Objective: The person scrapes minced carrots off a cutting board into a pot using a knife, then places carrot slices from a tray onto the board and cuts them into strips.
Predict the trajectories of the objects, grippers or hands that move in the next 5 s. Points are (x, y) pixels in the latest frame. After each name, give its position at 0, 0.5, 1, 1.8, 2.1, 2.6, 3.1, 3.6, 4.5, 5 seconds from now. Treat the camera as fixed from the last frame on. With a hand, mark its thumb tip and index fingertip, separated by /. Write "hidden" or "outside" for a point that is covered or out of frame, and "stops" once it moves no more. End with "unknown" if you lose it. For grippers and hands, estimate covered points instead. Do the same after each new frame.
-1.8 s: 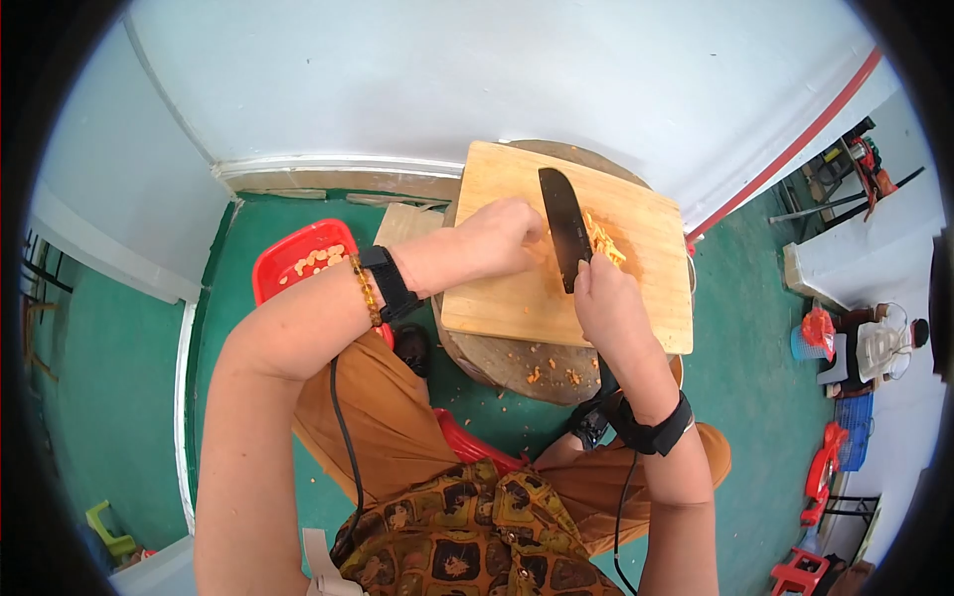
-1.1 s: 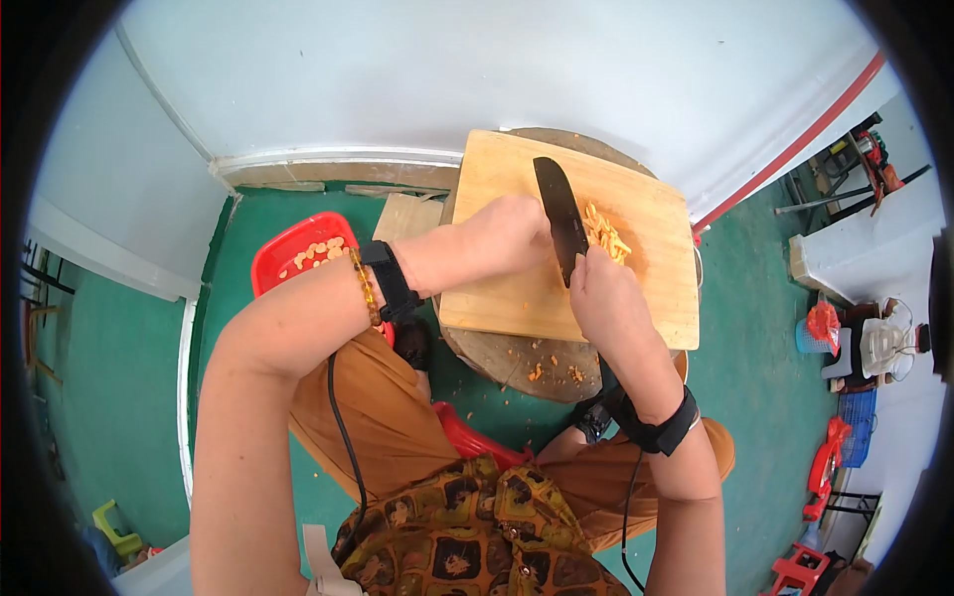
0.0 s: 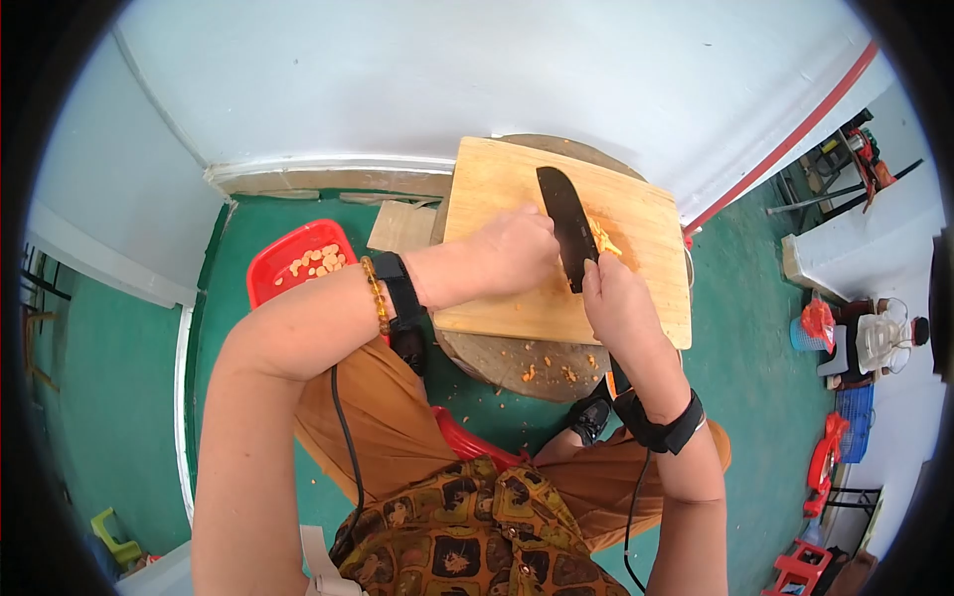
black kitchen knife: (571, 234) (572, 210) (560, 220) (575, 206) (565, 219) (571, 210) (545, 217) (565, 201) (546, 208) (545, 221)
right hand: (588, 264)/(598, 279) (586, 247)/(595, 262) (577, 246)/(587, 259) (590, 240)/(597, 258) (580, 253)/(591, 264) (586, 249)/(594, 262) (560, 258)/(571, 265) (581, 239)/(588, 255) (558, 243)/(563, 255) (563, 248)/(572, 265)

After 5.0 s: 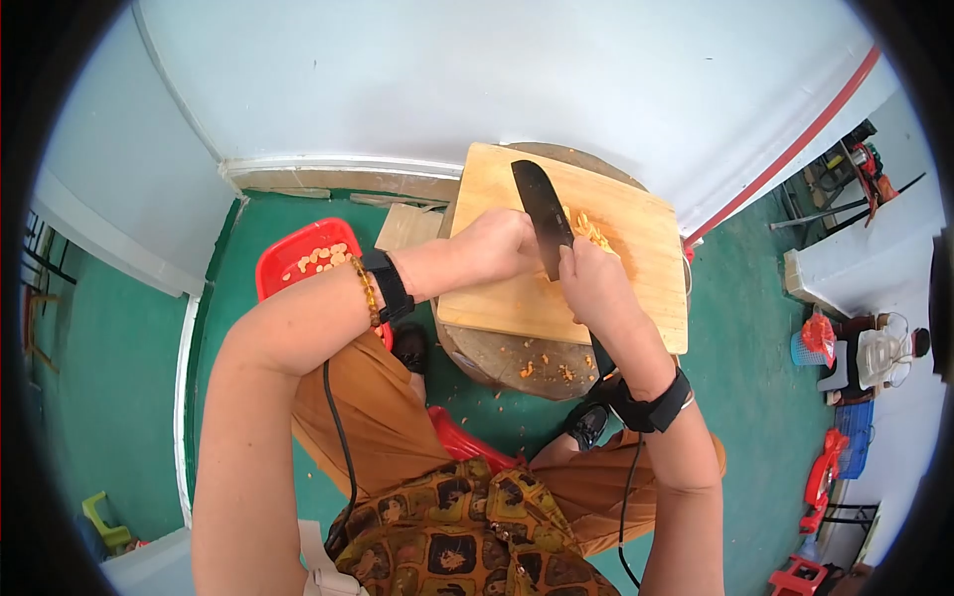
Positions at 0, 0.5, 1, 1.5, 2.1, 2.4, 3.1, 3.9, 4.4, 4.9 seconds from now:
black kitchen knife: (547, 223) (534, 203) (543, 224) (534, 208) (543, 224) (530, 217) (564, 226) (543, 214) (544, 219) (551, 217)
right hand: (563, 250)/(571, 267) (548, 232)/(557, 244) (562, 250)/(571, 266) (548, 244)/(558, 255) (558, 255)/(568, 270) (545, 256)/(555, 266) (586, 257)/(592, 276) (556, 243)/(565, 260) (556, 248)/(565, 265) (564, 247)/(573, 265)

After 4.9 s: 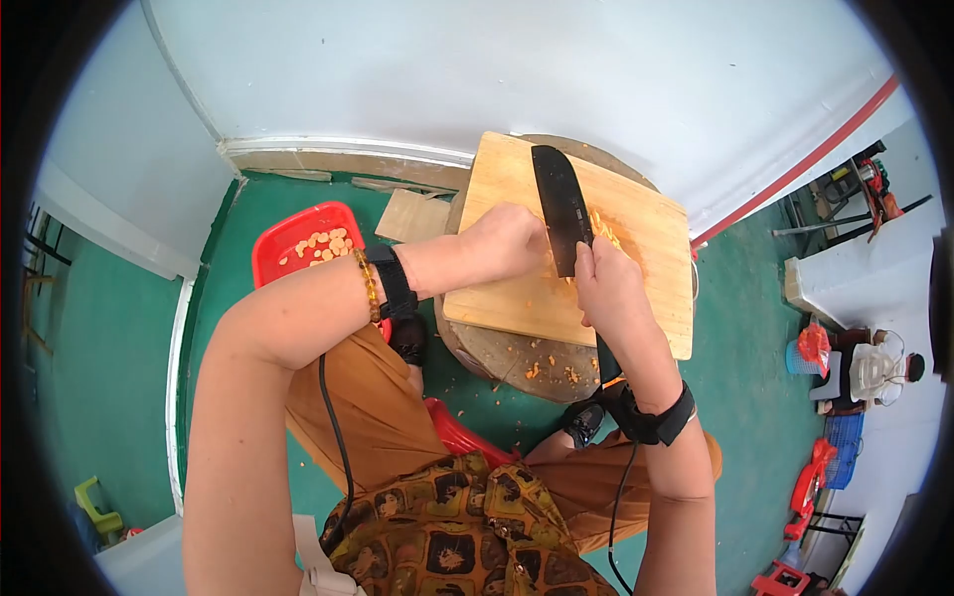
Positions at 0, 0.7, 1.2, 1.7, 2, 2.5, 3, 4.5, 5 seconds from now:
black kitchen knife: (566, 216) (646, 214) (654, 258) (660, 249) (662, 268) (648, 277) (642, 259) (653, 241) (649, 240)
pile of carrot strips: (604, 232) (591, 249) (595, 249) (597, 268) (606, 268) (591, 263) (604, 270) (604, 279) (608, 278)
left hand: (536, 259)/(533, 252) (550, 282)/(591, 223) (556, 297)/(563, 201) (588, 302)/(591, 211) (606, 297)/(616, 239) (560, 287)/(580, 224) (577, 292)/(602, 236) (594, 300)/(619, 276) (606, 298)/(599, 260)
right hand: (579, 248)/(586, 267) (650, 252)/(646, 234) (658, 298)/(663, 278) (658, 299)/(654, 285) (660, 312)/(657, 299) (648, 327)/(648, 303) (653, 300)/(648, 278) (664, 287)/(659, 267) (660, 288)/(657, 269)

